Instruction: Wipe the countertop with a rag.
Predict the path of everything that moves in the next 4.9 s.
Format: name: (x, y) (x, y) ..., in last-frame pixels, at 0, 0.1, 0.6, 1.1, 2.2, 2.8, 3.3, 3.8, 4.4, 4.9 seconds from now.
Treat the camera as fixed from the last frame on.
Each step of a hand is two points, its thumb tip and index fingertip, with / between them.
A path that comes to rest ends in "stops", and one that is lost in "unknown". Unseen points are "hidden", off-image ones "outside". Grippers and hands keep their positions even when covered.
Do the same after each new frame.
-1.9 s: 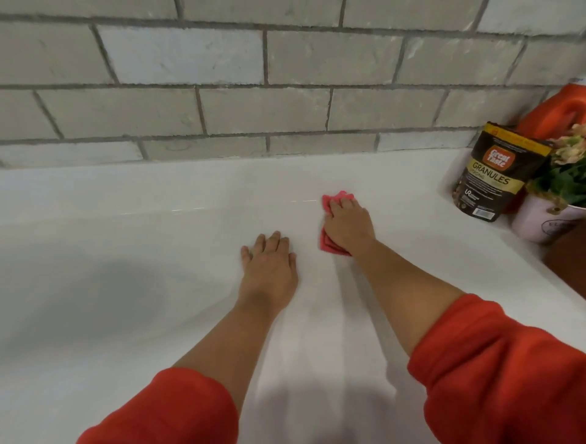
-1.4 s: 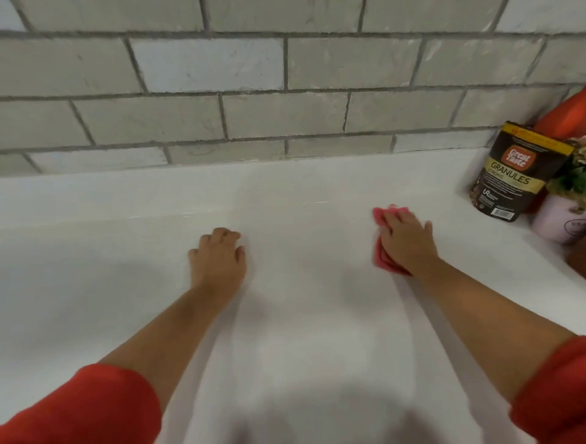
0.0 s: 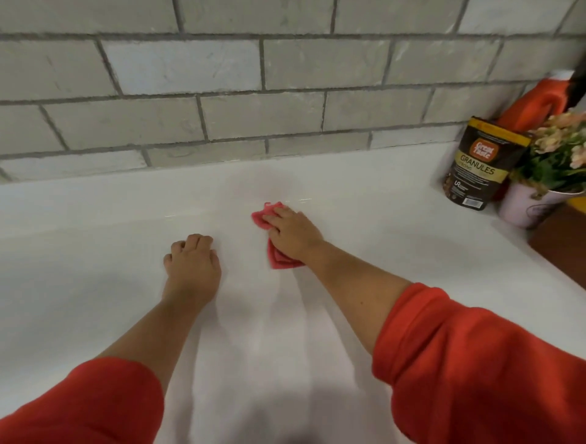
pink rag: (278, 236) (310, 227) (332, 222) (308, 275) (389, 311) (331, 356) (373, 375) outside outside outside
left hand: (208, 253)/(206, 243) (208, 252)/(207, 242) (207, 250)/(206, 239) (207, 252)/(206, 241) (202, 260)/(206, 244) (251, 274)/(262, 253) (286, 353)/(289, 310) (359, 440)/(366, 388) outside outside
right hand: (272, 225)/(262, 211) (303, 216)/(293, 202) (328, 210)/(325, 201) (301, 264)/(291, 242) (378, 292)/(376, 269) (318, 341)/(311, 307) (375, 364)/(361, 316) outside/(473, 381) outside outside

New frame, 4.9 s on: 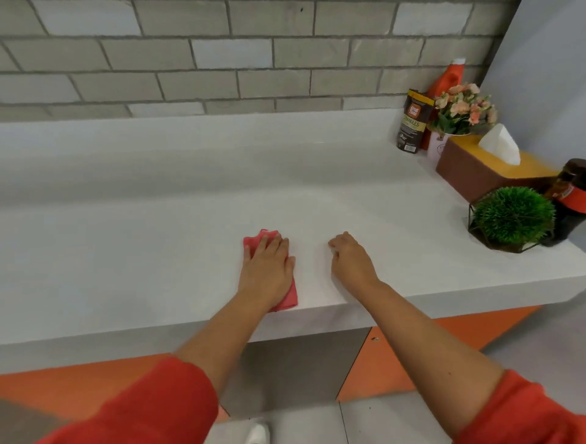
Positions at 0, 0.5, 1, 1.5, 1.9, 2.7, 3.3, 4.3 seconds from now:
pink rag: (271, 271) (261, 263) (284, 288) (323, 282) (277, 281) (292, 259) (265, 219) (271, 190)
left hand: (291, 252)/(285, 234) (268, 246)/(259, 226) (307, 267)/(287, 245) (347, 318)/(342, 265) (276, 245)/(266, 226) (311, 242)/(310, 224) (280, 204)/(267, 189) (282, 177)/(282, 167)
right hand: (344, 256)/(331, 246) (336, 251)/(330, 247) (348, 247)/(331, 246) (348, 229)/(334, 228) (284, 243)/(282, 230) (312, 201)/(308, 190) (314, 193)/(303, 199) (299, 166)/(302, 167)

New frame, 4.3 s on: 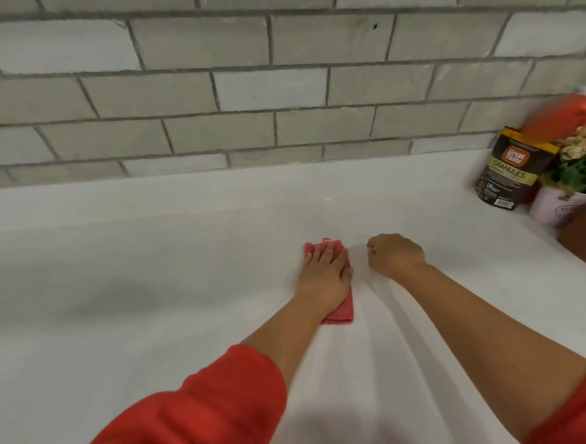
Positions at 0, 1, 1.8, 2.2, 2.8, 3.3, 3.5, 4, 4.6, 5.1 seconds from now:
pink rag: (330, 282) (297, 233) (278, 285) (358, 415) (376, 364) (343, 244) (392, 274) outside outside outside
left hand: (347, 265)/(342, 245) (309, 219)/(303, 207) (288, 266)/(276, 246) (397, 409)/(387, 347) (401, 342)/(395, 307) (358, 231)/(350, 216) (415, 262)/(410, 242) outside/(478, 390) outside/(182, 431) outside
right hand: (373, 249)/(371, 244) (336, 253)/(355, 244) (384, 300)/(377, 271) (428, 371)/(412, 338) (458, 350)/(437, 325) (477, 338)/(465, 326) (484, 332)/(468, 319) (480, 372)/(453, 344) outside outside

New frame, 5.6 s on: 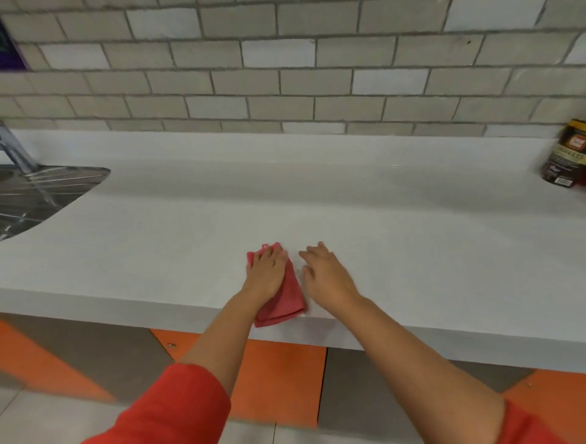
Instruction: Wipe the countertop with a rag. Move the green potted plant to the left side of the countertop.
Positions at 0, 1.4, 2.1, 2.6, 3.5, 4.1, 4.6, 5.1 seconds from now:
pink rag: (277, 286) (318, 262) (242, 225) (361, 191) (261, 216) (173, 265) (157, 268) (151, 267)
left hand: (280, 252)/(278, 241) (202, 232)/(208, 224) (221, 206)/(221, 196) (268, 191)/(269, 188) (182, 210)/(186, 203) (146, 243)/(157, 233) (168, 263)/(175, 246) (212, 254)/(220, 244)
right hand: (306, 263)/(300, 245) (317, 249)/(323, 238) (236, 217)/(238, 214) (356, 188)/(364, 183) (256, 210)/(255, 205) (156, 258)/(160, 238) (176, 269)/(177, 263) (222, 265)/(219, 262)

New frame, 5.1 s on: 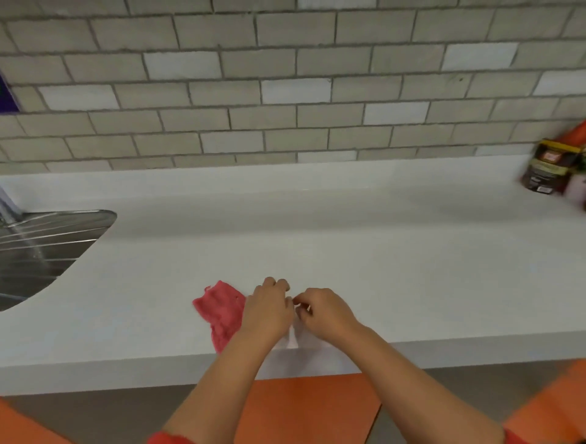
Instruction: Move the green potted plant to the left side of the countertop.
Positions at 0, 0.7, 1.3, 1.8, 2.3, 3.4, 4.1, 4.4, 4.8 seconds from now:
green plant in wire pot: hidden outside outside outside outside (514, 203) (412, 185) stops
left hand: (287, 291)/(287, 280) outside outside outside outside (527, 208)/(510, 185) (417, 188)/(410, 172) stops
right hand: (299, 302)/(289, 299) outside outside outside outside (539, 215)/(543, 195) (425, 191)/(432, 176) stops

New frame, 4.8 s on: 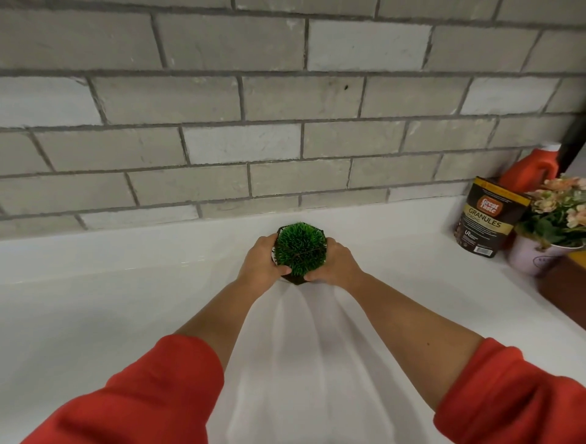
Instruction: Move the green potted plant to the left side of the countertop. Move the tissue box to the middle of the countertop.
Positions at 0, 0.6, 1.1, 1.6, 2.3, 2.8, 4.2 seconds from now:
brown tissue box with yellow lid: (566, 287) (566, 287) (566, 287) outside (572, 307) (529, 293) (117, 316)
left hand: (291, 270)/(284, 235) (337, 260)/(334, 223) (521, 302)/(513, 269) outside/(580, 288) outside/(559, 254) (557, 265)/(531, 265) outside
right hand: (303, 278)/(320, 246) (373, 279)/(374, 256) outside/(576, 304) outside outside outside (52, 431)/(101, 334)

